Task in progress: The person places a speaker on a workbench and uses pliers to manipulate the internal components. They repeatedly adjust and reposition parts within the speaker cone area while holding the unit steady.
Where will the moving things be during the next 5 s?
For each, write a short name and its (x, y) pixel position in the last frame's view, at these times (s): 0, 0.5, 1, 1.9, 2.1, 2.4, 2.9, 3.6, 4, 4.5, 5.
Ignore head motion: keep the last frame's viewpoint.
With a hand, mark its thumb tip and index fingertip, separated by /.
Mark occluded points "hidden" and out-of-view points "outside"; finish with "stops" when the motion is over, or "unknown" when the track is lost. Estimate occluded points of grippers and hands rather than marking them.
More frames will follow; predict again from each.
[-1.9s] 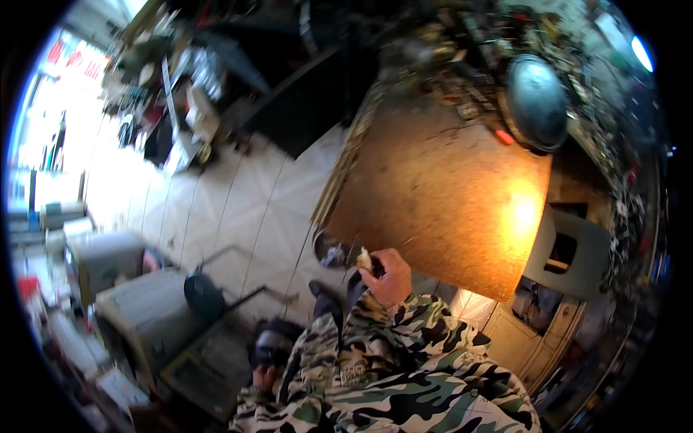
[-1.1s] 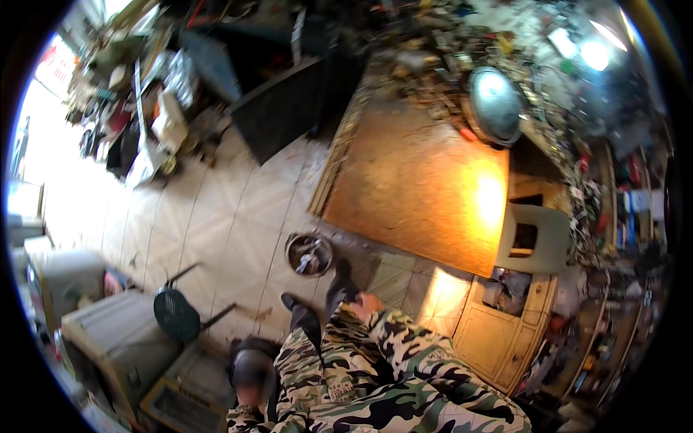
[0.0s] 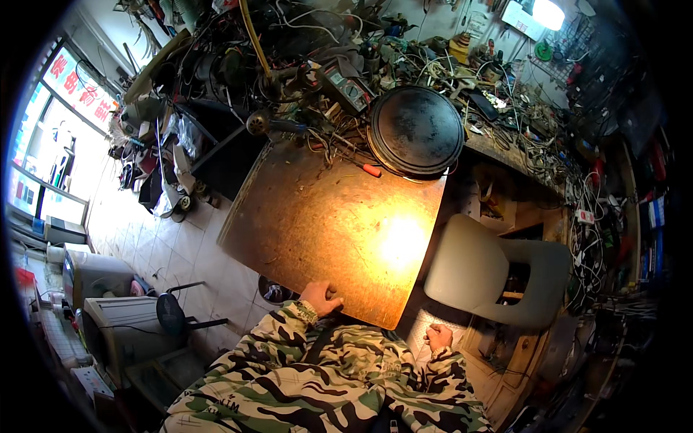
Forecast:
left hand: (342, 300)/(330, 291) (348, 294)/(336, 295) (346, 288)/(331, 291) (307, 286)/(298, 300) (310, 284)/(300, 297) (305, 287)/(299, 301) (302, 291)/(294, 308) (303, 293)/(296, 310) (301, 295)/(294, 313) (300, 291)/(294, 306) (297, 291)/(291, 309)
right hand: (429, 329)/(430, 326) (423, 272)/(425, 269) (417, 255)/(419, 253) (268, 210)/(264, 204) (268, 209)/(267, 205) (325, 233)/(322, 229) (336, 180)/(337, 178) (353, 201)/(356, 199) (363, 152)/(358, 140) (360, 138)/(360, 135) (369, 111)/(368, 105)

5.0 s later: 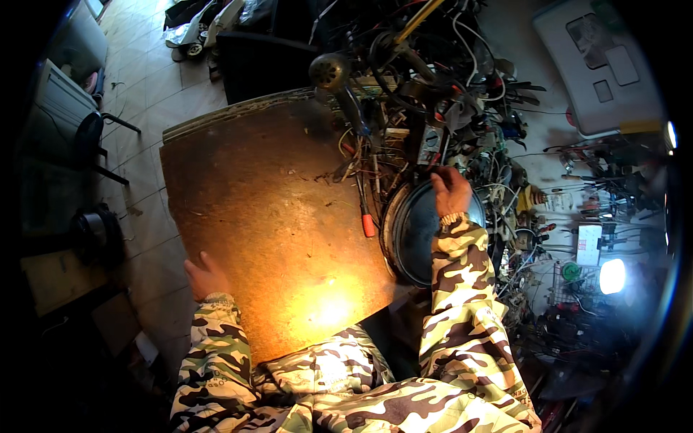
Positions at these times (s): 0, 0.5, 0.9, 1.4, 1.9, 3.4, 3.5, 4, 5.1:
dark round metal heating pan: (424, 233) (438, 229) (445, 237) (449, 305) (263, 259) (239, 186) stops
rust-stained round metal heating pan: hidden hidden hidden (447, 232) (447, 232) (419, 292) (387, 308) (353, 320) (288, 300)
left hand: (201, 252)/(183, 259) (201, 240)/(183, 242) (261, 245)/(244, 234) (376, 327)/(382, 278) (206, 304)/(214, 293) (300, 291)/(297, 279) (293, 288)/(289, 275) (230, 267)/(233, 266) (244, 317)/(221, 308)
right hand: (433, 176)/(437, 170) (457, 257)/(458, 265) (457, 252)/(452, 247) (416, 326)/(422, 323) (371, 320)/(378, 303) (456, 301)/(448, 280) (432, 304)/(421, 285) (399, 305)/(386, 291) (304, 263)/(326, 247)

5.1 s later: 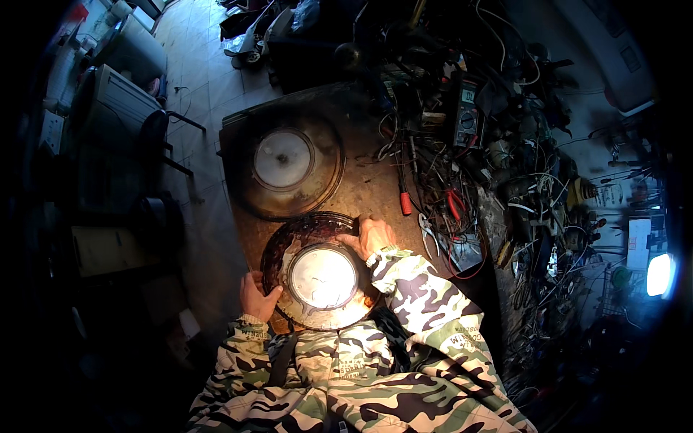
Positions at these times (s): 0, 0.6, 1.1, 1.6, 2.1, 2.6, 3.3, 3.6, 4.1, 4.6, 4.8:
rust-stained round metal heating pan: (322, 273) (325, 272) (326, 273) (327, 272) (348, 273) (349, 255) (352, 260) stops
left hand: (280, 287)/(260, 276) (281, 288)/(260, 276) (281, 284)/(262, 270) (273, 267)/(253, 251) (301, 290)/(284, 278) (313, 304)/(303, 294) (318, 282)/(314, 270) (342, 305)/(346, 297) (330, 279)/(332, 272) (308, 256)/(294, 233) (307, 263)/(294, 237)
right hand: (341, 238)/(365, 226) (374, 211)/(379, 208) (427, 244)/(426, 237) (382, 297)/(382, 299) (406, 277)/(414, 282) (421, 236)/(422, 236) (399, 316)/(396, 315) (393, 314)/(392, 313) (391, 315)/(389, 314) (415, 299)/(414, 297) (431, 288)/(430, 287)

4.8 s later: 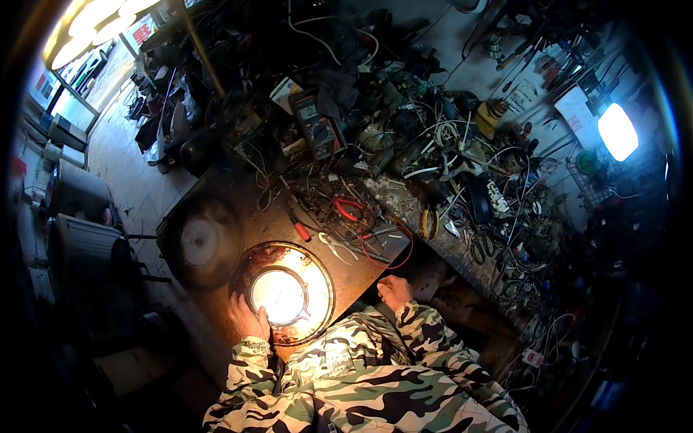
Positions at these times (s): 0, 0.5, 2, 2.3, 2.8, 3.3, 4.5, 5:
black smartphone: (480, 199) (480, 199) (480, 199) (480, 199) (480, 191) (495, 188) (396, 237) (387, 242)
right hand: (378, 285)/(379, 284) (412, 249)/(412, 249) (434, 251)/(436, 254) (480, 247)/(482, 250) (479, 211)/(500, 195) (492, 206)/(512, 193) (376, 250)/(382, 247) (382, 203)/(388, 200)

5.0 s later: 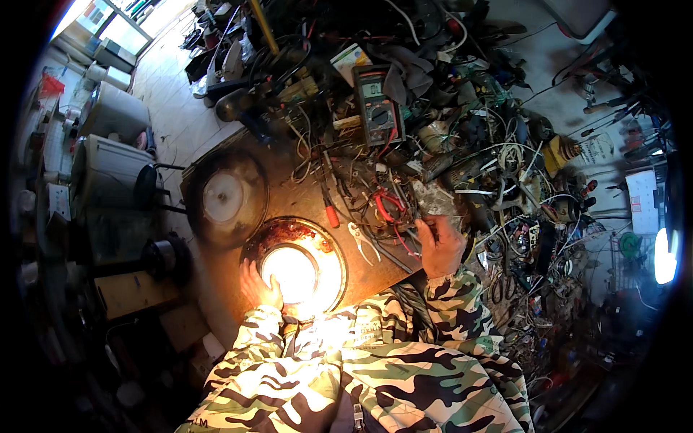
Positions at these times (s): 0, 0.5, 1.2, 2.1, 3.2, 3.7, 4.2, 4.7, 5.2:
left hand: (272, 275)/(251, 261) (273, 274)/(252, 260) (283, 258)/(265, 240) (282, 260)/(265, 242) (280, 262)/(263, 243) stops
right hand: (417, 222)/(425, 220) (415, 223)/(419, 221) (353, 327)/(353, 320) (357, 328)/(362, 322) (360, 313)/(374, 314) (358, 311)/(372, 311) stops

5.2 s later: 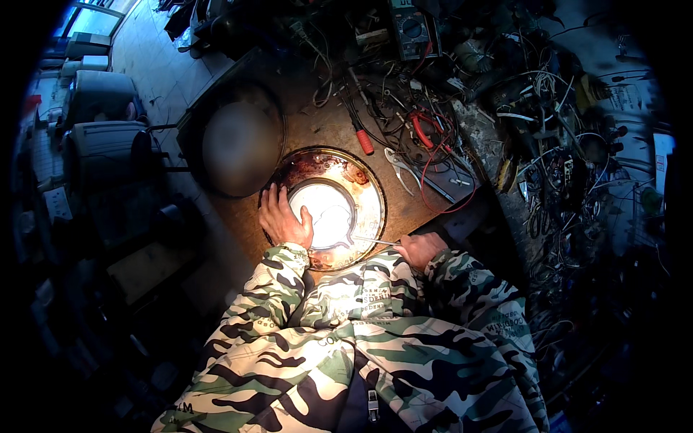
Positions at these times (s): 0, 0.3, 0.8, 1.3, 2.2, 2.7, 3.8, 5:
flat dark metal file: (436, 188) (436, 188) (436, 188) (436, 188) (433, 185) (463, 185) (374, 243) (370, 236)
right hand: (396, 249)/(410, 246) (396, 249)/(411, 246) (396, 249)/(411, 247) (487, 159)/(498, 157) (435, 197)/(441, 182) (481, 204)/(495, 204) (404, 245)/(424, 235) (402, 230)/(416, 220)

